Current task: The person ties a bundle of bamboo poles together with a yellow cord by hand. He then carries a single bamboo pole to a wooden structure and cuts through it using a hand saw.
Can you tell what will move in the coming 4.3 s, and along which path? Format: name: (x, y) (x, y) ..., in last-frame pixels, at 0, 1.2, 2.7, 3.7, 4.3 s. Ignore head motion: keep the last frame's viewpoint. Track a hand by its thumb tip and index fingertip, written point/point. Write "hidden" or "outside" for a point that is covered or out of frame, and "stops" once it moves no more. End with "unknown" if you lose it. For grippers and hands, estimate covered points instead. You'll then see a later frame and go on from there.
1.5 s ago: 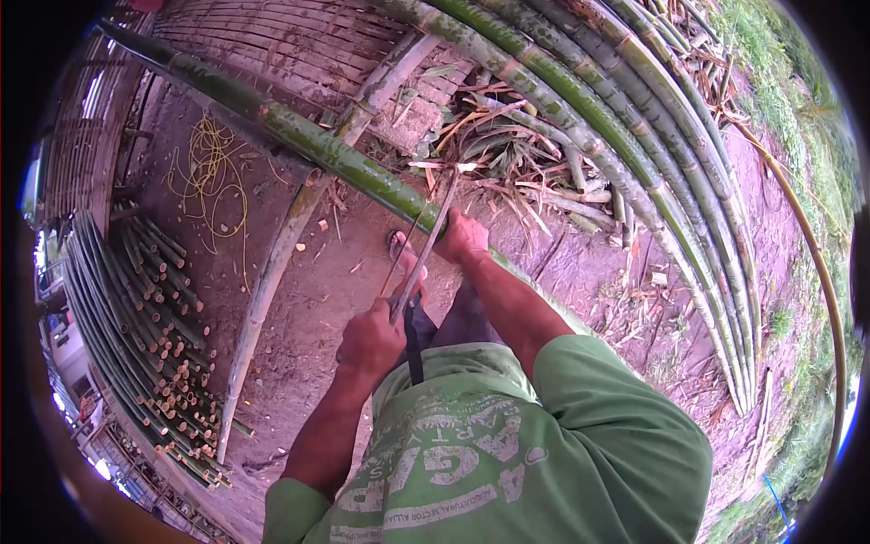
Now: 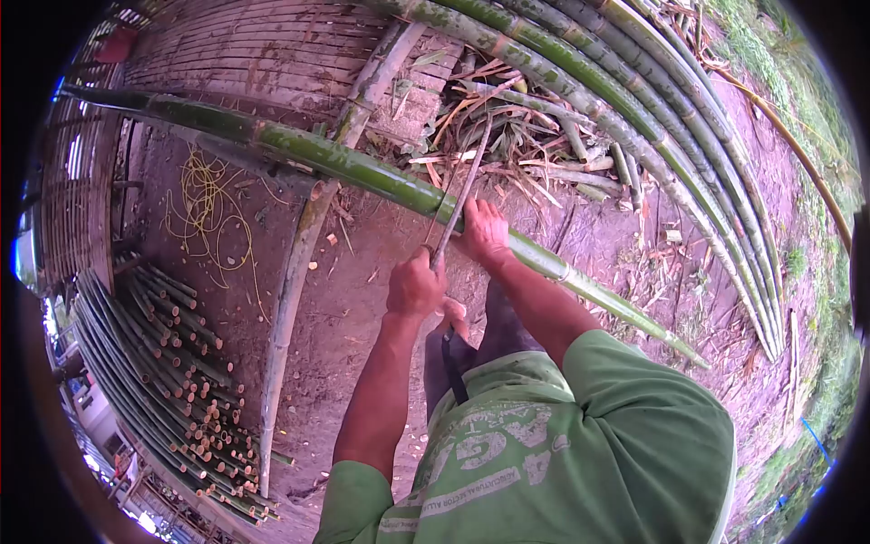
hand saw: (457, 197) (453, 206) (461, 213) (446, 232) (416, 293)
green bamboo pole: (333, 159) (351, 151) (343, 166) (313, 170) (294, 186)
left hand: (441, 254)/(428, 260) (426, 280)/(418, 285) (451, 255)/(438, 263) (430, 293)/(418, 295) (400, 368)/(390, 366)
right hand: (458, 228)/(465, 202) (468, 226)/(470, 204) (470, 247)/(466, 226) (464, 256)/(461, 229) (462, 259)/(455, 230)

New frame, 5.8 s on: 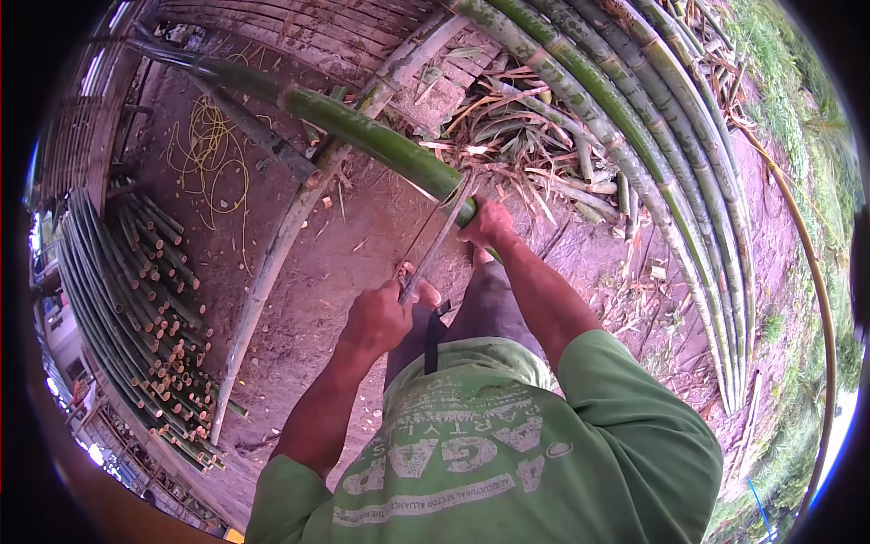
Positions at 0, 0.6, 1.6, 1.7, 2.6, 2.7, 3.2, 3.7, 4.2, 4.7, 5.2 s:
hand saw: (436, 237) (469, 193) (412, 252) (394, 279) (299, 344) (301, 352) (278, 372) (295, 383) (316, 390) (288, 356) (254, 308)
green bamboo pole: (326, 114) (326, 109) (284, 113) (284, 113) (194, 101) (193, 104) (172, 196) (159, 232) (125, 337) (166, 267) (166, 267)
long tapering green bamboo pole: hidden hidden (519, 295) (521, 302) (426, 150) (426, 150) (426, 150) (426, 150) (426, 150) (460, 151) (433, 152)
left hand: (409, 298)/(398, 296) (453, 230)/(440, 230) (383, 316)/(373, 312) (355, 355)/(342, 355) (322, 408)/(334, 423) (323, 410)/(335, 424) (299, 422)/(309, 433) (321, 429)/(331, 435) (332, 422)/(338, 432) (287, 421)/(290, 433) (274, 377)/(284, 395)
right hand: (465, 235)/(470, 206) (476, 224)/(482, 196) (456, 252)/(461, 219) (458, 263)/(465, 230) (386, 176)/(393, 115) (393, 184)/(399, 125) (342, 311)/(344, 264) (333, 280)/(322, 238) (221, 413)/(220, 400) (500, 226)/(533, 188) (464, 199)/(478, 168)

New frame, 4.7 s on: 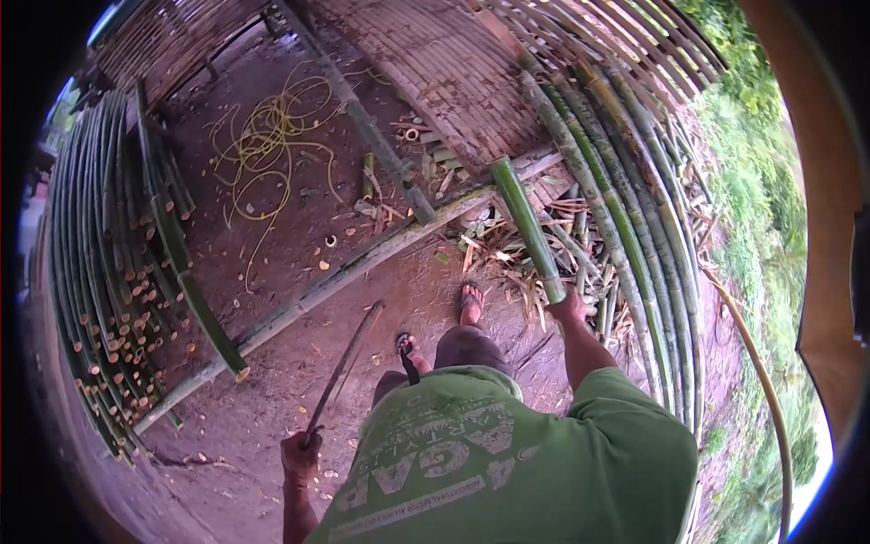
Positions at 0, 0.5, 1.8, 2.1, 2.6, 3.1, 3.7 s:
hand saw: (344, 367) (359, 302) (331, 193) (300, 234) (283, 160) (343, 115) (317, 138)
long tapering green bamboo pole: (537, 248) (525, 241) (418, 69) (386, 52) (406, 66) stops
thin grey bamboo pole: (360, 120) (360, 120) (360, 120) (360, 120) (328, 69) (345, 60) (328, 65)
left hand: (316, 435)/(313, 449) (366, 373)/(366, 395) (326, 242)/(320, 257) (300, 285)/(297, 303) (276, 216)/(271, 229) (321, 166)/(317, 174) (301, 194)/(299, 215)
right hand: (544, 309)/(571, 287) (530, 281)/(539, 264) (429, 101)/(444, 95) (391, 98)/(405, 70) (425, 218)/(435, 197) (459, 201)/(465, 179) (409, 184)/(423, 147)

